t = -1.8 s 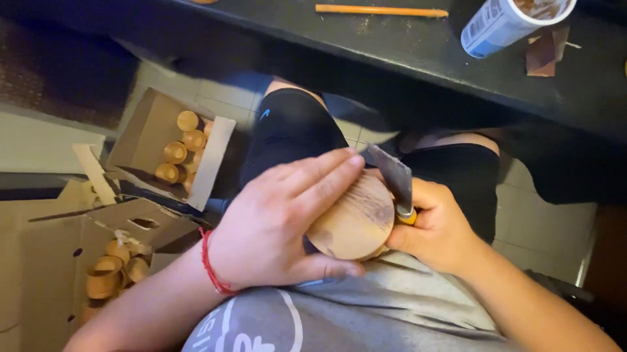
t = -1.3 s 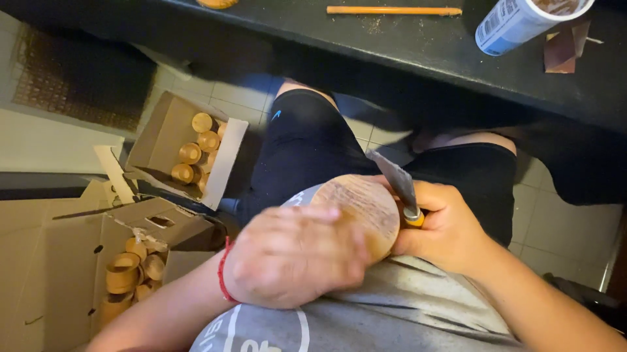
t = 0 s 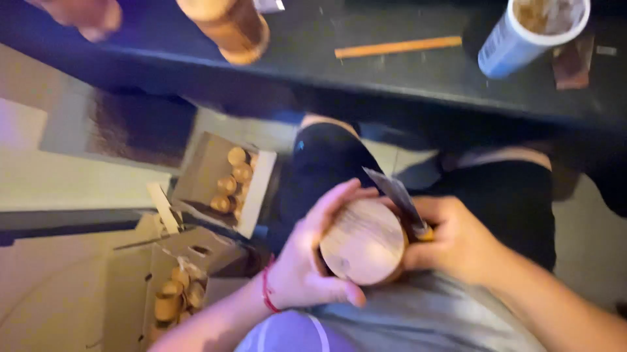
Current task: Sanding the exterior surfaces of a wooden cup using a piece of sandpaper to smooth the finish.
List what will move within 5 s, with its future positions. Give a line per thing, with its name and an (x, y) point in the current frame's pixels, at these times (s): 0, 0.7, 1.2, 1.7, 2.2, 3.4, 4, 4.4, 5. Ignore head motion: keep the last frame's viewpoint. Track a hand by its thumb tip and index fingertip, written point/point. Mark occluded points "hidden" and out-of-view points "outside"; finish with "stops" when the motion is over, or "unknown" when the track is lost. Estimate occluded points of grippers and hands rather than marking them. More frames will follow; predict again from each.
wooden cup: (364, 242) (363, 240) (373, 243) (363, 242) (423, 241) (399, 206) (412, 207) (410, 208) (386, 211)
metal putty knife with yellow handle: (409, 211) (408, 208) (418, 179) (409, 253) (516, 219) (447, 224) (475, 196) (479, 201) (438, 193)
left hand: (357, 305)/(354, 180) (365, 305)/(348, 192) (324, 271)/(341, 200) (273, 192)/(335, 109) (345, 288)/(367, 139) (367, 235)/(395, 184) (377, 282)/(366, 188) (384, 270)/(357, 154) (385, 252)/(366, 171)
right hand: (401, 263)/(375, 210) (395, 254)/(378, 203) (459, 241)/(390, 170) (393, 240)/(389, 226) (456, 263)/(455, 196) (401, 234)/(439, 193) (427, 214)/(446, 169) (428, 223)/(455, 177) (398, 223)/(420, 169)

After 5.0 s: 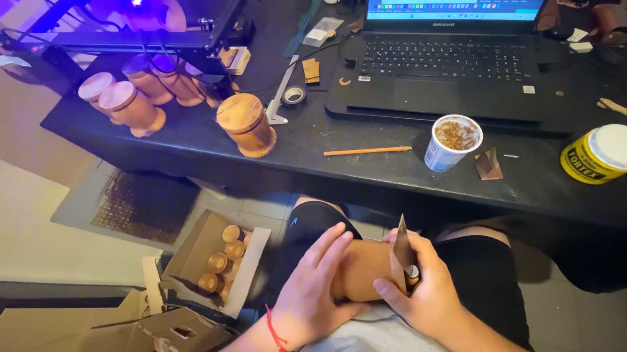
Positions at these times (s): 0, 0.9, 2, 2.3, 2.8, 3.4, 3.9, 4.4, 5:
metal putty knife with yellow handle: (406, 256) (397, 250) stops

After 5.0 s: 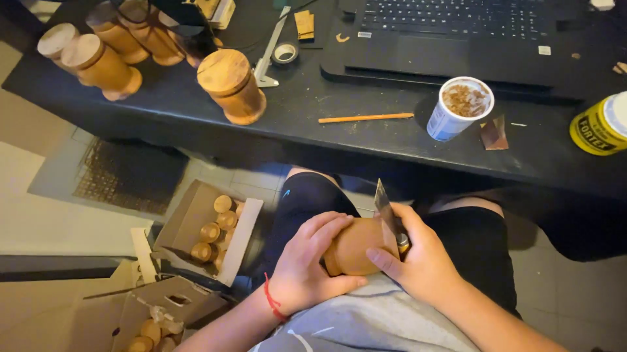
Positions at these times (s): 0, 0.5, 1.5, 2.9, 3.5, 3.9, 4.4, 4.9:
wooden cup: (357, 246) (356, 246) (370, 233) (353, 274) (356, 277) (365, 289) (359, 281) (359, 280)
metal putty knife with yellow handle: (391, 219) (390, 219) (421, 199) (430, 288) (424, 292) (429, 300) (442, 298) (434, 291)
left hand: (366, 284)/(350, 220) (365, 284)/(350, 219) (356, 289)/(313, 192) (369, 317)/(358, 217) (370, 322)/(359, 223) (374, 333)/(370, 237) (374, 320)/(365, 225) (375, 323)/(367, 226)
right hand: (368, 249)/(381, 211) (368, 249)/(380, 210) (401, 229)/(398, 201) (452, 310)/(419, 272) (450, 315)/(411, 278) (466, 323)/(414, 280) (474, 322)/(427, 279) (460, 313)/(419, 277)

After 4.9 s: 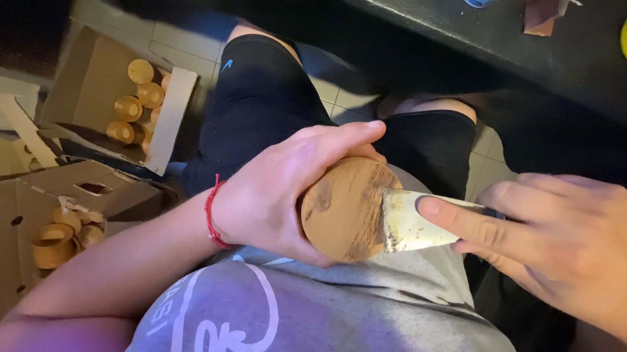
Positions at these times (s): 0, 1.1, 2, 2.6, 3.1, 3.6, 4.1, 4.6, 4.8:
wooden cup: (351, 208) (349, 187) (353, 194) (350, 187) (353, 187) (350, 185) (359, 189) stops
metal putty knife with yellow handle: (436, 219) (421, 250) (418, 258) (435, 260) (423, 252) (450, 232) (406, 203) (400, 198) (398, 196)
left hand: (361, 260)/(380, 127) (354, 244)/(369, 118) (354, 250)/(381, 132) (353, 243)/(371, 125) (355, 244)/(376, 128) (351, 243)/(371, 126) (360, 246)/(385, 123) (360, 245)/(382, 121) (362, 241)/(380, 119)
right hand: (458, 244)/(426, 203) (453, 252)/(407, 240) (464, 270)/(397, 245) (469, 279)/(418, 247) (451, 267)/(405, 239) (469, 240)/(420, 234) (421, 220)/(393, 204) (416, 218)/(386, 195) (410, 221)/(384, 194)

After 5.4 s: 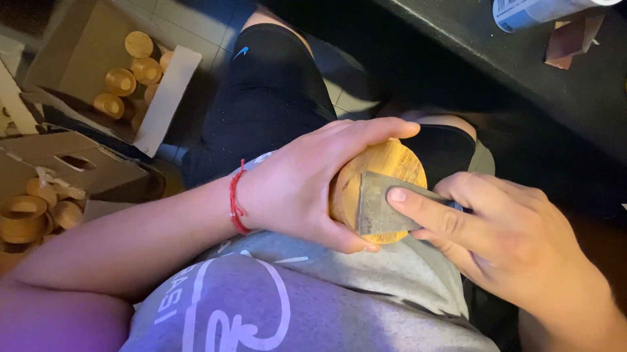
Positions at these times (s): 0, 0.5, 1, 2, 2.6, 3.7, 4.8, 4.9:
wooden cup: (379, 191) (377, 186) (378, 182) (379, 180) (382, 177) (378, 168) (373, 163) (374, 163)
metal putty knife with yellow handle: (409, 204) (405, 197) (406, 193) (405, 192) (406, 189) (404, 179) (402, 170) (402, 170)
left hand: (374, 249)/(410, 128) (374, 242)/(406, 124) (376, 243)/(408, 122) (376, 240)/(408, 119) (379, 237)/(409, 115) (378, 230)/(403, 110) (375, 224)/(399, 106) (375, 223)/(400, 106)
right hand: (422, 229)/(400, 197) (417, 223)/(398, 190) (418, 219)/(399, 184) (416, 219)/(399, 181) (415, 214)/(399, 178) (413, 201)/(397, 167) (415, 191)/(395, 158) (413, 192)/(394, 158)

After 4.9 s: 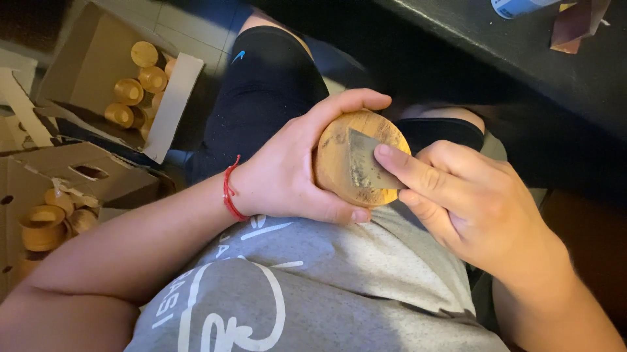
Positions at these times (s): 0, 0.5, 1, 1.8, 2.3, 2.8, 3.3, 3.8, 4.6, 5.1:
wooden cup: (362, 159) (361, 158) (359, 156) (357, 152) (351, 154) (347, 152) (350, 152) (363, 179) (365, 200) (379, 210)
metal putty knife with yellow handle: (394, 165) (391, 162) (392, 159) (391, 153) (389, 144) (387, 140) (388, 141) (431, 166) (453, 210) (441, 240)
left hand: (366, 221)/(386, 101) (364, 218)/(382, 98) (364, 216)/(380, 98) (364, 209)/(377, 96) (360, 201)/(372, 94) (358, 193)/(367, 92) (359, 196)/(369, 94) (363, 240)/(390, 111) (363, 247)/(402, 128) (372, 259)/(427, 127)
right hand: (407, 188)/(385, 153) (406, 184)/(382, 151) (407, 184)/(384, 144) (406, 179)/(384, 136) (404, 174)/(385, 128) (401, 167)/(384, 120) (402, 170)/(384, 125) (438, 194)/(424, 148) (460, 230)/(447, 202) (459, 270)/(436, 230)

